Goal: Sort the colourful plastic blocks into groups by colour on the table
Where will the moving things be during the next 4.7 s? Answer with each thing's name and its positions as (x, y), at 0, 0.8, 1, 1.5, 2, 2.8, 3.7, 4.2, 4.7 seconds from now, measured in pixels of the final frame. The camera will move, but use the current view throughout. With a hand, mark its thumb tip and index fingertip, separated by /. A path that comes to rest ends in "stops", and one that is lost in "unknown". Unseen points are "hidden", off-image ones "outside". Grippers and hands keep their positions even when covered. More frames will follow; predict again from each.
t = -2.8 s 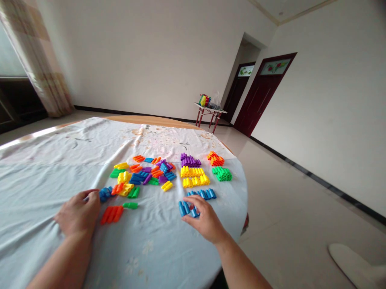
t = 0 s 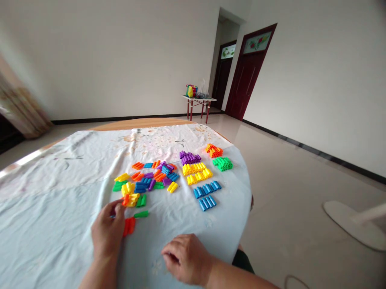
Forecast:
blue three-tube block: (141, 187) (141, 187) (141, 187) (141, 187) (154, 203) (176, 211) (200, 191) stops
wide orange block: (129, 226) (129, 226) (129, 226) (129, 226) (129, 226) (129, 226) (129, 226) (129, 226) (139, 231)
green single-tube block: (142, 214) (142, 214) (142, 214) (142, 214) (142, 214) (142, 214) (142, 214) (142, 214) (147, 234)
purple block: (167, 182) (167, 182) (162, 190) (170, 196) stops
green two-tube block: (159, 185) (159, 185) (168, 187) stops
orange two-tube block: (125, 200) (120, 217) (118, 222) (118, 222) (118, 222) (118, 222) (118, 222) (118, 222) (132, 220)
wide yellow block: (128, 189) (124, 193) (136, 194) (142, 198) stops
left hand: (122, 205)/(123, 201) (153, 188)/(150, 183) (161, 193)/(158, 188) (100, 216)/(107, 210) (98, 221)/(106, 216) (100, 216)/(107, 211) (105, 218)/(113, 215) (106, 218)/(115, 215) (127, 214)/(131, 214)
right hand: (166, 259)/(161, 259) (164, 265)/(160, 262) (164, 265)/(160, 263) (168, 238)/(161, 236) (150, 212)/(153, 204) (182, 217)/(174, 205) (205, 193)/(196, 186) (176, 213)/(168, 210) (174, 216)/(165, 218)

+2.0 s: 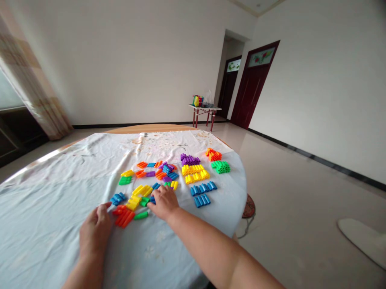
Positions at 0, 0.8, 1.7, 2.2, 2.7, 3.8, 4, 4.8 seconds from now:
blue three-tube block: (153, 198) (172, 205) (196, 189) stops
wide orange block: (125, 218) (125, 218) (125, 218) (125, 218) (137, 219) (156, 217) (155, 218) (169, 212)
green single-tube block: (141, 215) (141, 215) (141, 215) (141, 215) (144, 223) (154, 234) stops
blue three-tube block: (118, 198) (118, 198) (118, 198) (118, 198) (118, 198) (135, 204) (135, 204) (132, 205)
orange two-tube block: (119, 210) (119, 210) (119, 210) (119, 210) (132, 209) (152, 203) stops
left hand: (105, 206)/(111, 205) (106, 203)/(112, 201) (110, 205)/(117, 205) (111, 205)/(118, 205) (128, 203)/(133, 205) (133, 198)/(135, 192) (131, 198)/(134, 192) (122, 197)/(128, 196)
right hand: (149, 204)/(152, 198) (176, 210)/(170, 198) (200, 191)/(192, 185) (171, 205)/(164, 202) (170, 209)/(162, 210) (161, 219)/(155, 210) (161, 220)/(154, 210) (169, 219)/(162, 208)

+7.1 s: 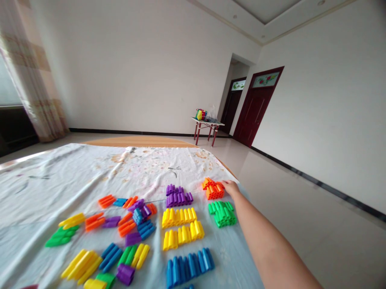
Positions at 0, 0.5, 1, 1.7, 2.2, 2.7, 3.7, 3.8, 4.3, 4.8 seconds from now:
purple block: (125, 275) (125, 275) (125, 275) (122, 285) outside outside (179, 188) (179, 188) (178, 188) (178, 194)
right hand: (221, 182)/(220, 185) (221, 181)/(222, 184) (219, 179)/(215, 180) (122, 288)/(120, 275) outside outside (178, 190)/(180, 187) stops

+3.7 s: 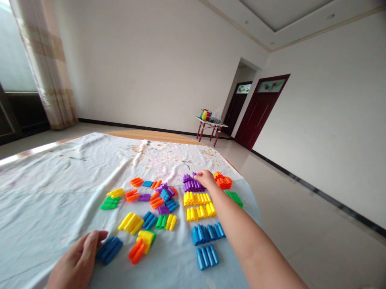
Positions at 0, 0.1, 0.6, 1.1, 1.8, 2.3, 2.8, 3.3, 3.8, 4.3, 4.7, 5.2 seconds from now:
purple block: (163, 210) (163, 210) (163, 210) (163, 210) (163, 210) (163, 212) (160, 244) (163, 242) (190, 189) (195, 182) (196, 183) (198, 184)

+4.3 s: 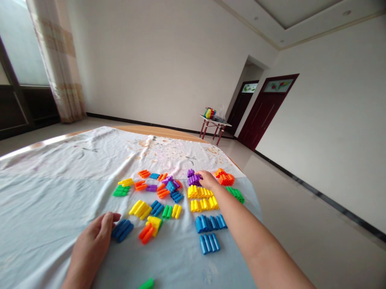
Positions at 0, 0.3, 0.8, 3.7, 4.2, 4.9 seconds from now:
green two-tube block: (168, 212) (168, 212) (167, 215) (235, 191) stops
yellow three-tube block: (154, 223) (154, 223) (154, 223) (154, 223) (155, 223) (162, 243)
right hand: (201, 180)/(194, 175) (191, 187)/(184, 182) (168, 221)/(164, 210) (224, 186)/(217, 182) (158, 229)/(155, 220) (168, 252)/(159, 235)

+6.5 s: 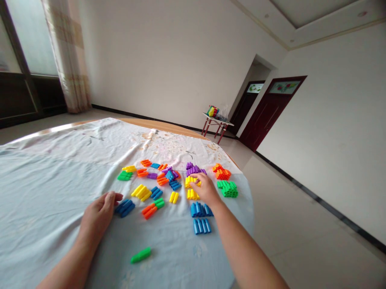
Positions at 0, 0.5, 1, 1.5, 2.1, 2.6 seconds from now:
yellow two-tube block: (174, 197) (173, 200) (167, 212) (167, 214) (190, 189) (205, 181)
right hand: (192, 184)/(189, 177) (176, 201)/(167, 196) (162, 221)/(166, 208) (171, 218)/(162, 211) (191, 196)/(186, 187) (209, 185)/(204, 178)

